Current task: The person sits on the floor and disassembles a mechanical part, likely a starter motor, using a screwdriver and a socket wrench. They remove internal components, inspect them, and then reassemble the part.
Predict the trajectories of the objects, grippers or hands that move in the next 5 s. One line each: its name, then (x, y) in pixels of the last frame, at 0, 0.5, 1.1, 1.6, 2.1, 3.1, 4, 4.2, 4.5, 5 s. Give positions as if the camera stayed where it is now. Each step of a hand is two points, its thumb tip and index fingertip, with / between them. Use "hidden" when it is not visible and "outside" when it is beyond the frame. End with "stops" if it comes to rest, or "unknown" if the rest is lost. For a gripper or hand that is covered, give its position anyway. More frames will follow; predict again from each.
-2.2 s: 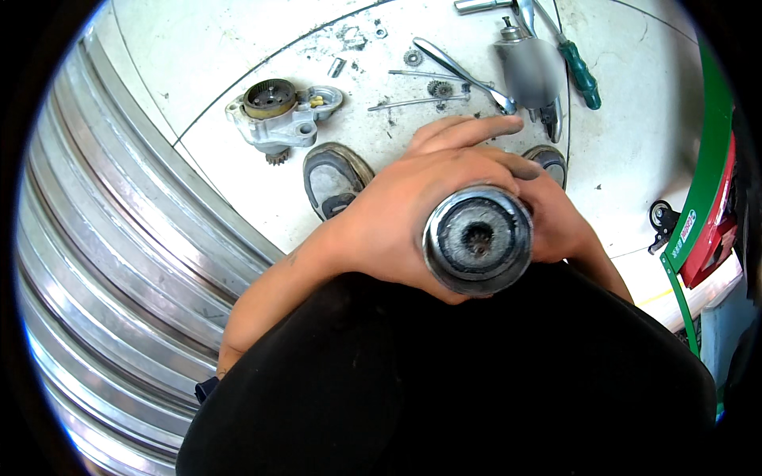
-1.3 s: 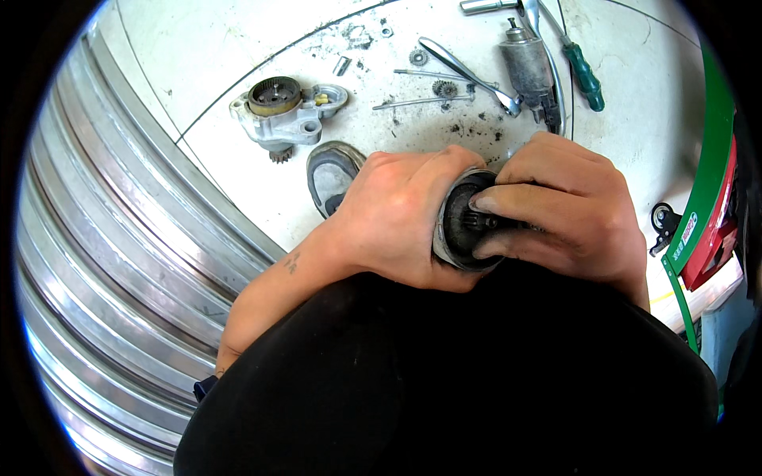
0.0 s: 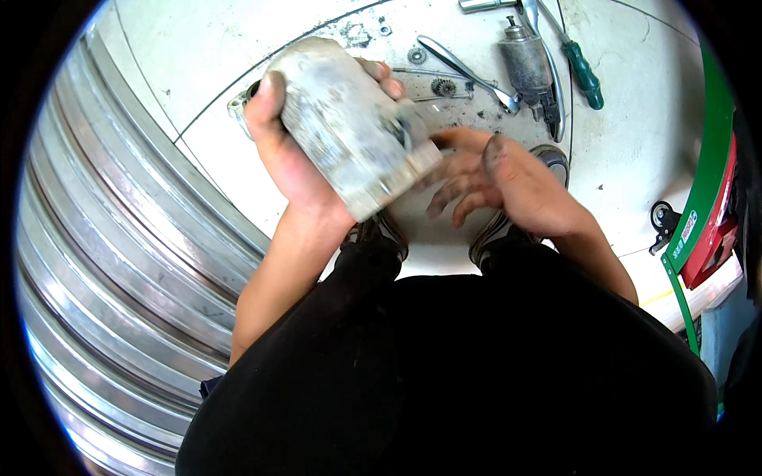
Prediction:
grey cylindrical starter motor body: (349, 126) (368, 135) (386, 130) (380, 127) (100, 200) hidden hidden hidden hidden hidden
left hand: (260, 88)/(364, 59) (290, 89)/(373, 72) (312, 83)/(394, 78) (317, 81)/(400, 79) (53, 202)/(96, 121) unknown
right hand: (483, 144)/(429, 142) (423, 209)/(417, 187) (434, 194)/(428, 166) (435, 191)/(433, 166) (733, 298)/(729, 262) unknown

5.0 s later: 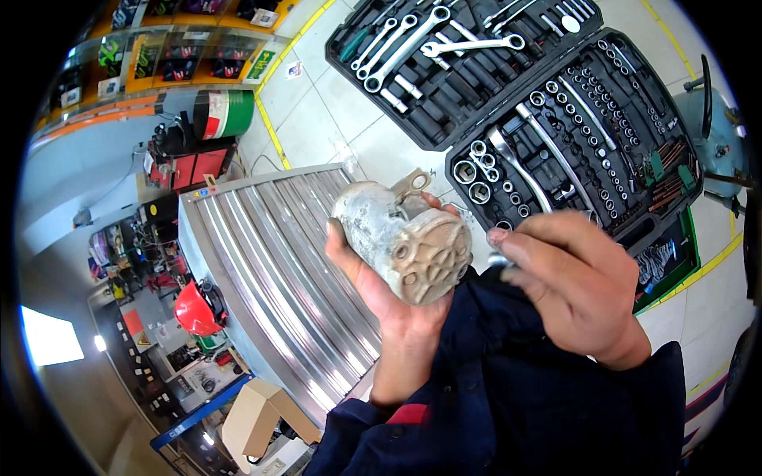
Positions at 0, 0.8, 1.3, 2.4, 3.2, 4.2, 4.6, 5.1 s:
grey cylindrical starter motor body: (401, 242) (389, 261) (370, 273) (357, 280) (396, 224) (438, 239) stops
small chrome socket: (500, 259) (456, 309) (650, 117) hidden hidden hidden hidden (471, 219)
left hand: (327, 232)/(402, 188) (318, 263)/(369, 206) (328, 271)/(349, 248) (345, 272)/(357, 270) (383, 225)/(387, 220) (429, 234)/(441, 232) stops
right hand: (506, 272)/(509, 238) (456, 328)/(473, 310) (644, 120)/(648, 112) (652, 86)/(661, 72) (468, 213)/(470, 208) (457, 210)/(456, 206) (455, 198)/(455, 197) (468, 218)/(462, 211)

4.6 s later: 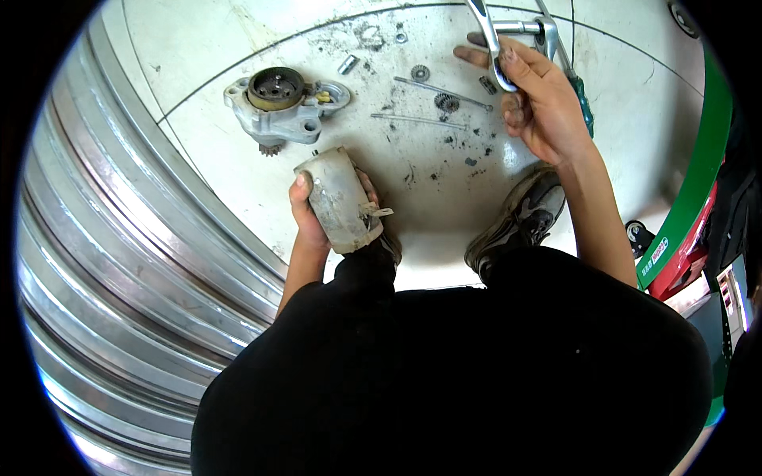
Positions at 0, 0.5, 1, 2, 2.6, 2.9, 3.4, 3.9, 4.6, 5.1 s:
grey cylindrical starter motor body: (339, 200) (342, 201) (344, 202) (351, 187) (364, 192) (368, 183) (383, 170) (401, 165) stops
chrome ratchet wrench: (488, 33) (464, 47) (464, 47) (464, 47) (464, 47) (429, 47) (624, 106) (621, 96) (610, 111) (606, 108)
left hand: (295, 174)/(353, 161) (297, 173)/(358, 165) (301, 173)/(357, 162) (318, 158)/(361, 159) (353, 228)/(325, 176) (348, 222)/(327, 167) (361, 207)/(351, 152) (364, 144)/(360, 113) (480, 119)/(488, 101) (343, 79)/(330, 55)
right hand: (516, 54)/(478, 42) (486, 141)/(482, 108) (474, 145)/(471, 148) (421, 55)/(407, 38) (527, 41)/(531, 31) (470, 89)/(487, 85) (641, 101)/(639, 84) (660, 87)/(613, 63) (644, 98)/(604, 77) (638, 93)/(604, 81)

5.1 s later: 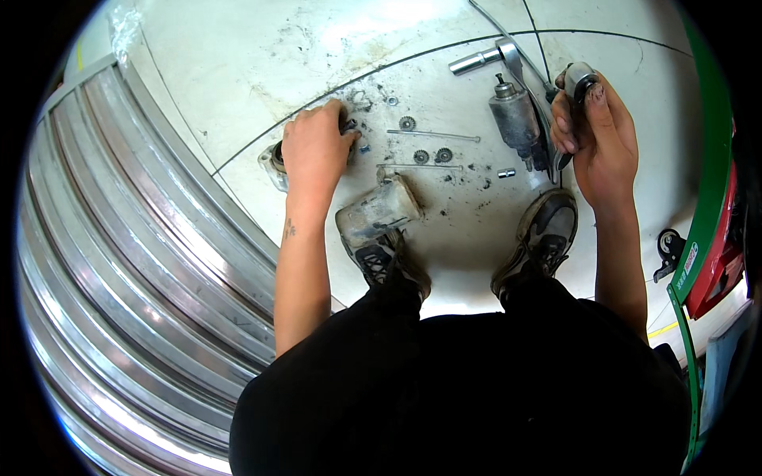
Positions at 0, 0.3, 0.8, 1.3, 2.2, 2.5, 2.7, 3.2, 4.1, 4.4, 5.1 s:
grey cylindrical starter motor body: (377, 212) (377, 212) (377, 212) (377, 212) (377, 212) (377, 212) hidden hidden (403, 224) (403, 225) (391, 215)
chrome ratchet wrench: (571, 114) (575, 114) (556, 178) (526, 189) (503, 219) (465, 222) (444, 191) (446, 145) (440, 205) (441, 208) (433, 202)
small chrome socket: (506, 173) (506, 173) (501, 176) (482, 173) (465, 187) (439, 204) (411, 185) (411, 148) hidden hidden hidden
left hand: (352, 136)/(339, 116) (438, 141)/(434, 127) (486, 191)/(498, 168) (459, 192)/(472, 154) (460, 163)/(460, 185) (445, 171)/(442, 216) (413, 157)/(416, 196) (427, 210)/(394, 170) (422, 241)/(388, 191) (422, 241)/(387, 193) (413, 238)/(383, 185)
right hand: (598, 85)/(562, 86) (601, 85)/(569, 86) (584, 149)/(534, 175) (550, 174)/(499, 179) (499, 243)/(489, 203) (462, 236)/(453, 201) (440, 212)/(428, 178) (421, 175)/(425, 143) (419, 210)/(444, 225) (423, 210)/(441, 234) (410, 216)/(434, 209)

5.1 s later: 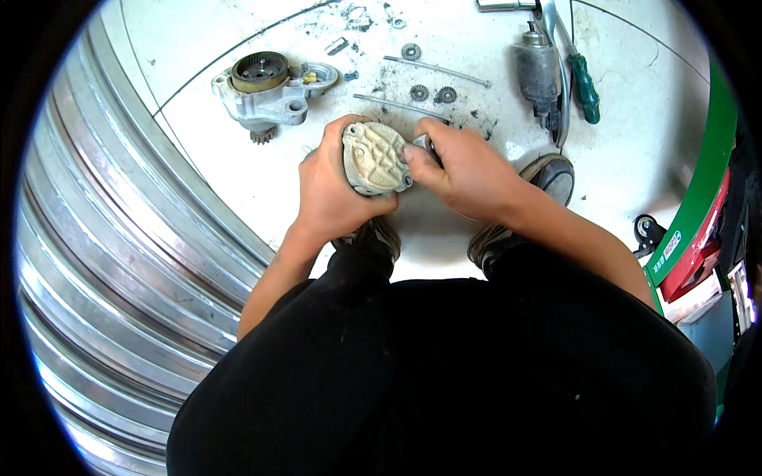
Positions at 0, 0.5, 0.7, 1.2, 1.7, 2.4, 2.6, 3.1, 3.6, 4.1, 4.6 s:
grey cylindrical starter motor body: (376, 158) (367, 199) (372, 220) (378, 255) (376, 252) (396, 265) (397, 255) (399, 256) (417, 243) (423, 248) (424, 266)
chrome ratchet wrench: (425, 148) (416, 196) (426, 193) (440, 209) (485, 175) (430, 228) (430, 220) (436, 227) (437, 195) (439, 202) (452, 227)
small chrome socket: hidden (399, 198) (404, 224) (420, 249) (451, 185) (403, 236) (404, 229) (409, 231) hidden hidden hidden
left hand: (396, 190)/(365, 123) (376, 241)/(390, 174) (373, 269)/(402, 184) (370, 308)/(399, 199) (378, 322)/(405, 194) (394, 305)/(412, 214) (393, 295)/(410, 209) (395, 292)/(408, 212) (420, 277)/(436, 219) (419, 290)/(442, 235) (408, 304)/(451, 253)
right hand: (403, 160)/(427, 156) (409, 213)/(402, 185) (411, 225)/(403, 203) (431, 223)/(427, 235) (468, 125)/(462, 195) (416, 263)/(426, 218) (416, 252)/(428, 215) (420, 253)/(419, 217) (417, 202)/(433, 199) (422, 211)/(432, 202) (434, 243)/(445, 223)

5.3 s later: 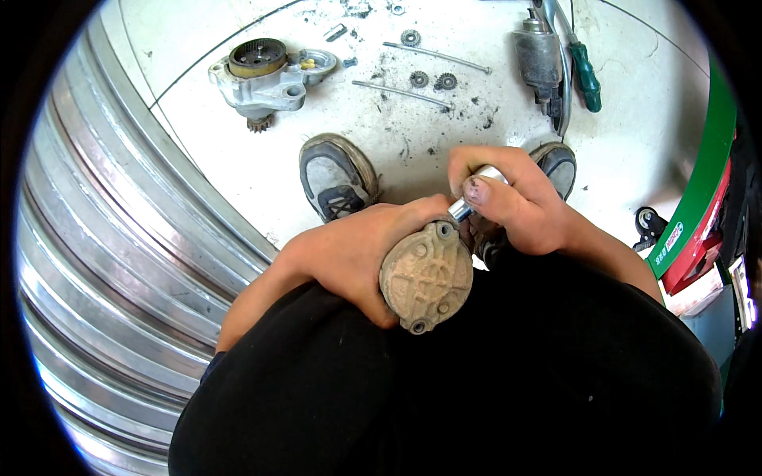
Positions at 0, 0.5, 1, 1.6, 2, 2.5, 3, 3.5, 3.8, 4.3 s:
grey cylindrical starter motor body: (426, 277) (426, 272) (427, 270) (427, 272) (430, 268) (417, 204) (357, 203) (394, 252) stops
chrome ratchet wrench: (489, 184) (510, 171) (508, 171) (510, 162) (499, 117) (397, 24) (434, 88) (470, 234) (453, 240) (454, 253)
small chrome socket: (461, 209) (517, 148) (466, 108) (467, 175) (466, 71) (376, 22) (405, 45) (454, 92) stops
small chrome socket: (335, 32) (335, 32) (335, 32) (335, 32) (335, 32) (335, 32) (374, 133) (403, 227) (400, 226) hidden
left hand: (403, 317)/(463, 228) (399, 323)/(462, 235) (405, 307)/(463, 229) (406, 308)/(466, 230) (405, 309)/(462, 234) (407, 249)/(435, 170) (368, 260)/(363, 126) (393, 299)/(410, 184) (393, 289)/(412, 187) (397, 286)/(418, 191)
right hand: (467, 188)/(467, 204) (496, 98)/(509, 166) (503, 88)/(437, 108) (587, 121)/(423, 124) (496, 72)/(472, 46) (377, 41)/(375, 6) (392, 145)/(384, 112) (429, 236)/(422, 205) (432, 229)/(421, 205) (435, 229)/(423, 216)

